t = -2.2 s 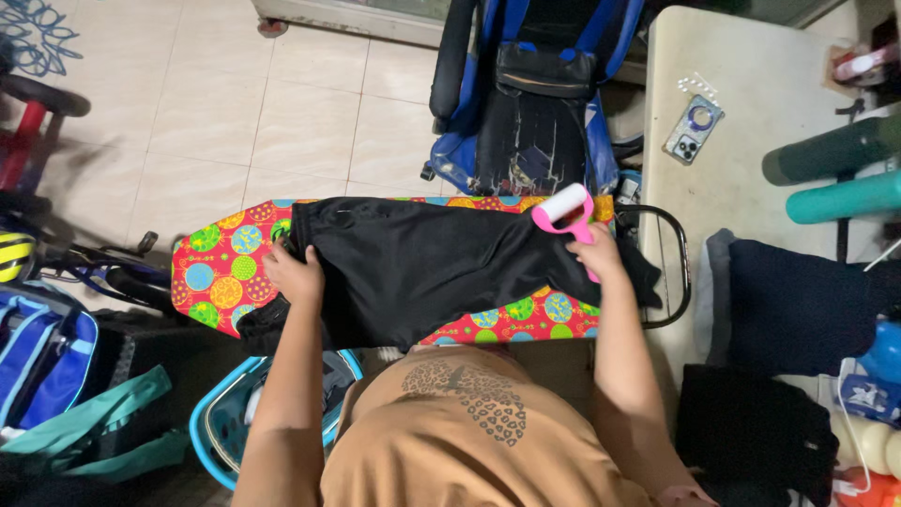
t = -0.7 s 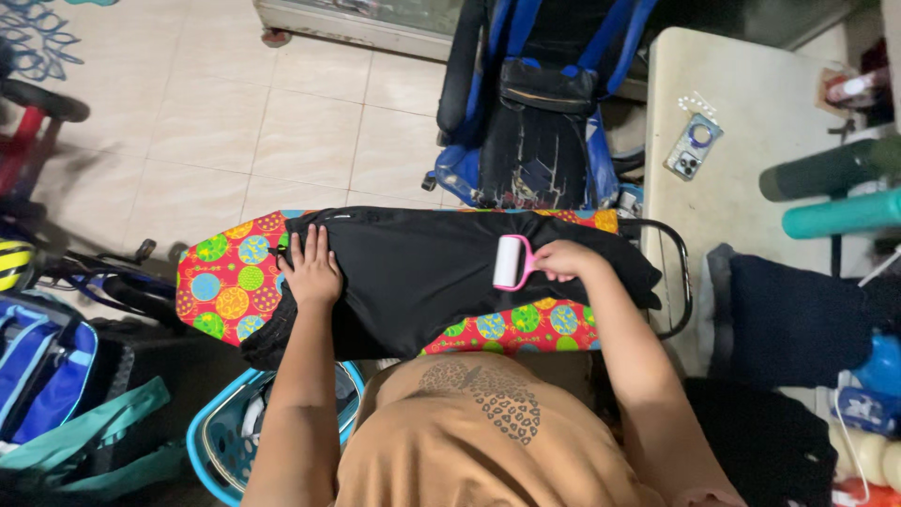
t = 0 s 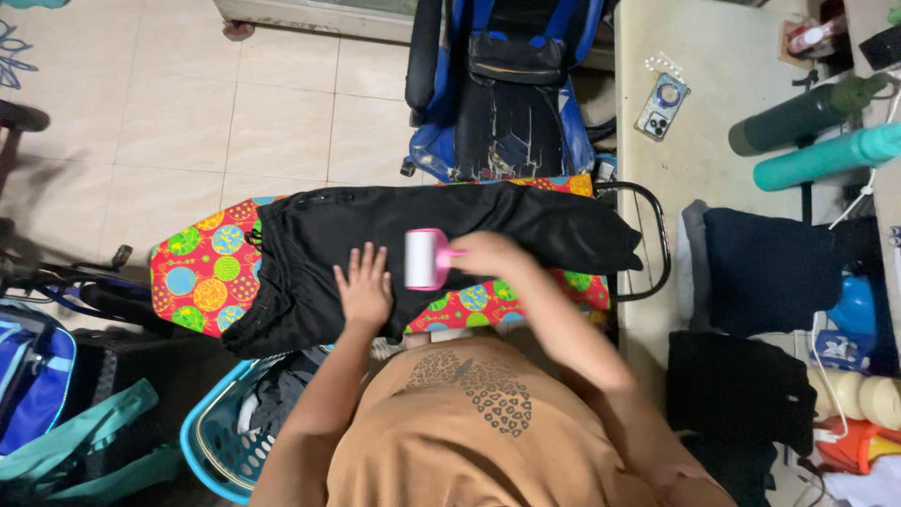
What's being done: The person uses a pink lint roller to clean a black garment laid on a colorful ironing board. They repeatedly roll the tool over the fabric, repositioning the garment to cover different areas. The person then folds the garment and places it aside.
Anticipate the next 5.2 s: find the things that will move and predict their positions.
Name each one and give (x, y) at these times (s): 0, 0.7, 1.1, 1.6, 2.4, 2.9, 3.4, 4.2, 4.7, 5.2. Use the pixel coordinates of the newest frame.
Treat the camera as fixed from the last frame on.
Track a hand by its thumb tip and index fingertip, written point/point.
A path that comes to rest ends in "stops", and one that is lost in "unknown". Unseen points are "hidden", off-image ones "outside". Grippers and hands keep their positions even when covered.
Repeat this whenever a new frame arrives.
pink lint roller: (434, 259) (620, 256) (526, 226) (537, 238) (559, 216) (542, 233) (624, 231) (638, 238) (534, 219) (633, 228)
black pants: (401, 253) (441, 250) (428, 255) (425, 250) (417, 251) (407, 259) (414, 247) (419, 257) stops
left hand: (387, 275)/(380, 248) (414, 277)/(402, 254) (471, 293)/(475, 285) (466, 280)/(455, 273) (482, 212)/(467, 207) (427, 241)/(414, 232) (451, 231)/(453, 218) (509, 271)/(494, 228) stops
right hand: (444, 261)/(453, 262) (626, 256)/(637, 257) (539, 233)/(541, 229) (551, 241)/(554, 245) (574, 223)/(577, 225) (555, 236)/(563, 241) (637, 231)/(647, 237) (651, 237)/(659, 238) (545, 221)/(551, 222) (642, 228)/(648, 228)

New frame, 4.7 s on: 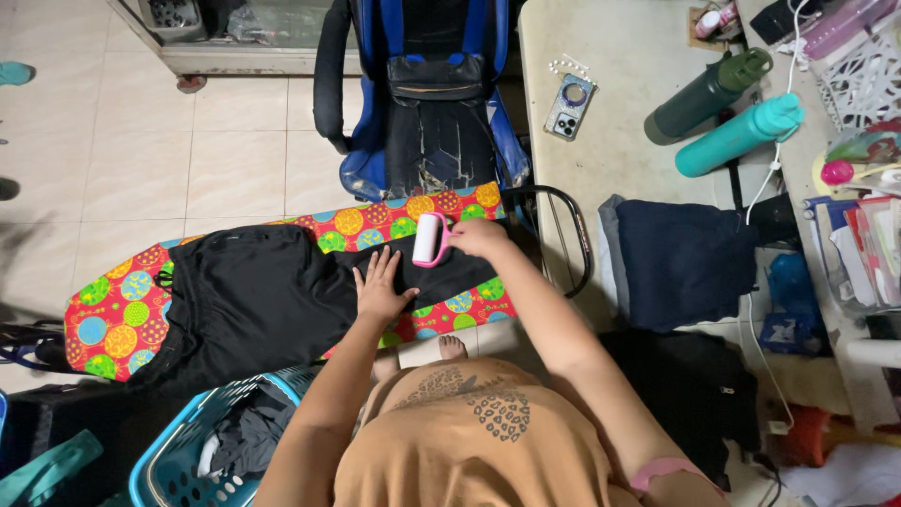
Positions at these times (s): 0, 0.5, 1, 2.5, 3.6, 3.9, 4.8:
pink lint roller: (438, 241) (533, 240) (444, 244) (302, 243) (276, 334) (358, 255) (378, 296)
black pants: (321, 290) (323, 288) (319, 289) (280, 282) (220, 278) (282, 286) (293, 268)
left hand: (418, 293)/(397, 251) (418, 295)/(398, 252) (415, 296)/(395, 254) (214, 282)/(209, 286) (166, 298)/(118, 305) (228, 310)/(192, 307) (218, 304)/(225, 302)
right hand: (449, 242)/(457, 242) (539, 239)/(549, 238) (454, 248)/(464, 248) (318, 261)/(328, 259) (289, 351)/(288, 347) (375, 279)/(371, 261) (364, 332)/(386, 310)

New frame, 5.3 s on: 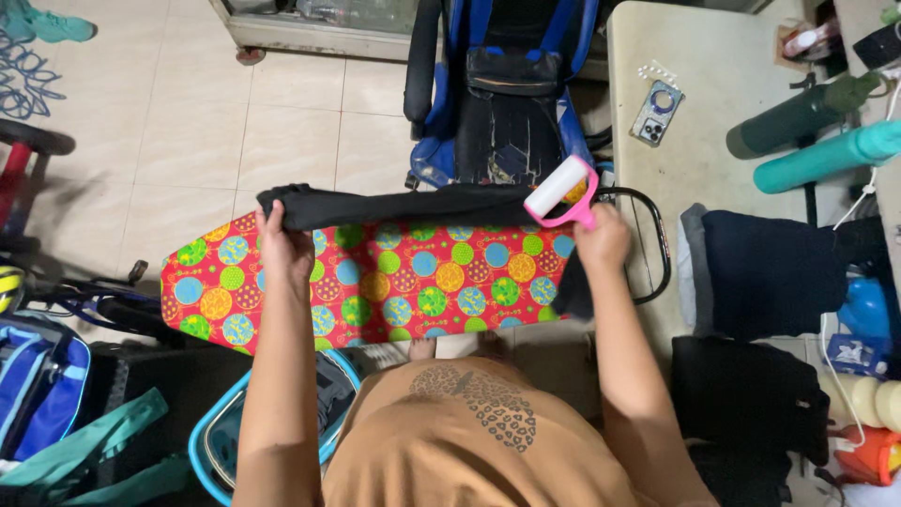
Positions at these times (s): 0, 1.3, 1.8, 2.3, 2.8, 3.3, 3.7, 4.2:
pink lint roller: (566, 197) (408, 282) (457, 259) (360, 244) (353, 227) (330, 234) (350, 252) (334, 244)
black pants: (415, 206) (408, 241) (402, 246) (411, 243) (396, 227) (395, 232) stops
left hand: (275, 203)/(268, 193) (317, 282)/(308, 293) (324, 282)/(305, 279) (310, 248)/(305, 249) (308, 247)/(306, 250) (300, 282)/(298, 287) stops
right hand: (583, 221)/(589, 215) (424, 281)/(425, 281) (483, 252)/(493, 261) (373, 261)/(370, 257) (371, 229)/(372, 242) (343, 246)/(352, 253) (361, 260)/(370, 254) (339, 249)/(349, 247)

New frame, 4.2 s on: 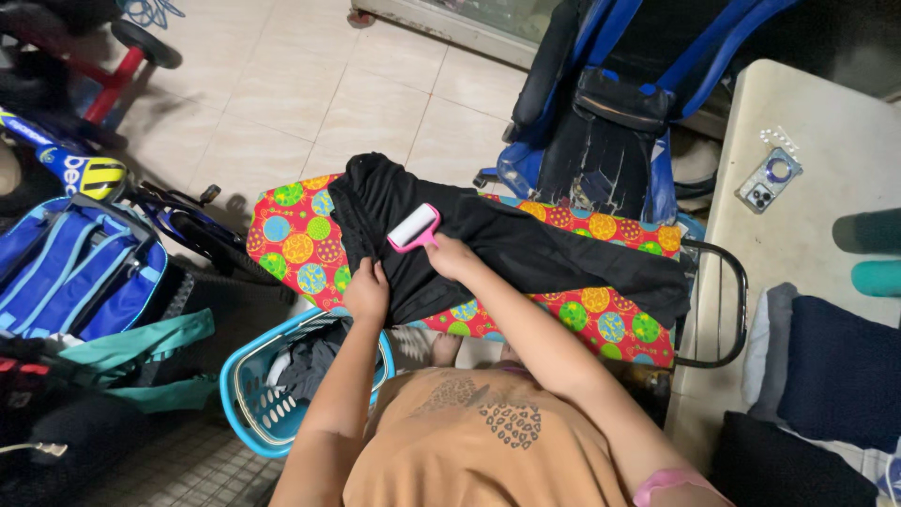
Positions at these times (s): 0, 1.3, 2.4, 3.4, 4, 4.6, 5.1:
pink lint roller: (418, 232) (445, 219) (642, 258) (580, 284) (576, 282) (540, 306) (533, 284)
black pants: (476, 239) (465, 255) (483, 255) (475, 260) (479, 271) (481, 266) (470, 267)
left hand: (378, 263)/(372, 266) (463, 321)/(469, 295) (492, 237)/(489, 230) (438, 311)/(443, 292) (444, 294)/(438, 285) (462, 276)/(456, 247) (437, 283)/(419, 262)
right hand: (423, 239)/(430, 238) (454, 230)/(461, 231) (658, 292)/(658, 280) (599, 315)/(596, 299) (594, 308)/(601, 295) (554, 311)/(567, 314) (545, 287)/(566, 289)

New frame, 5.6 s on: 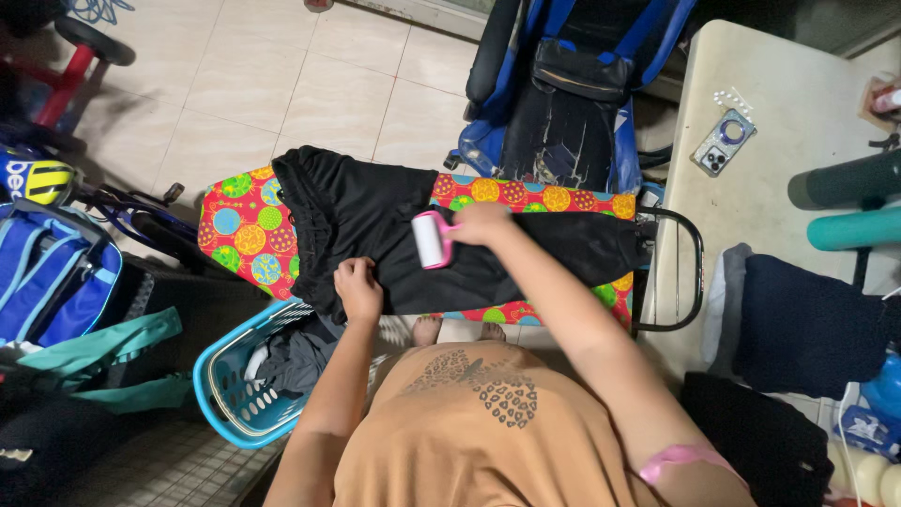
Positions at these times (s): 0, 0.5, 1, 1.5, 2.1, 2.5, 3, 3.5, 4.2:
pink lint roller: (436, 238) (551, 226) (595, 240) (517, 259) (665, 271) (534, 224) (630, 236) (573, 246) (630, 236)
black pants: (408, 248) (427, 245) (438, 240) (426, 248) (427, 241) stops
left hand: (368, 274)/(371, 265) (394, 270)/(399, 252) (442, 250)/(431, 223) (484, 250)/(469, 225) stops
right hand: (445, 238)/(463, 232) (555, 226)/(573, 221) (597, 243)/(616, 249) (524, 262)/(538, 265) (668, 268)/(683, 265) (540, 228)/(554, 230) (640, 239)/(654, 244) (578, 253)/(597, 257) (639, 240)/(657, 251)

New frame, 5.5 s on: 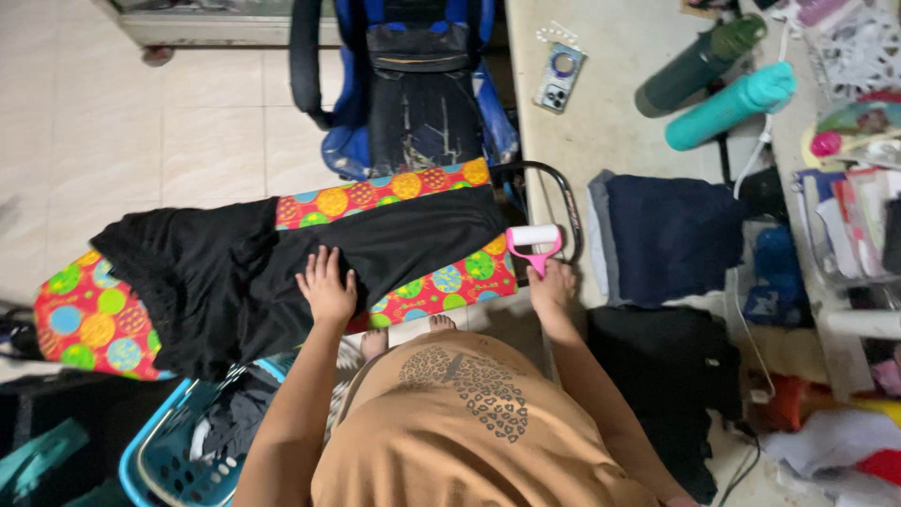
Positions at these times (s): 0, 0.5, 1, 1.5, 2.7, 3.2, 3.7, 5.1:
pink lint roller: (535, 246) (531, 262) (531, 262) (531, 262) (531, 262) (531, 262) (531, 262) (499, 249)
black pants: (289, 276) (278, 282) (273, 274) (209, 307) (353, 353) (325, 295) (320, 259) (321, 271)
left hand: (352, 272)/(335, 248) (215, 320)/(199, 313) (212, 326)/(208, 310) (141, 459)/(154, 404) (213, 371)/(219, 365) (148, 316)/(157, 308) (246, 240)/(244, 244) (418, 291)/(423, 283)
right hand: (530, 270)/(544, 264) (382, 316)/(359, 290) (333, 254)/(315, 241) (257, 233)/(243, 234) (415, 308)/(413, 306) (470, 242)/(469, 235) (425, 226)/(423, 214) (500, 265)/(499, 263)

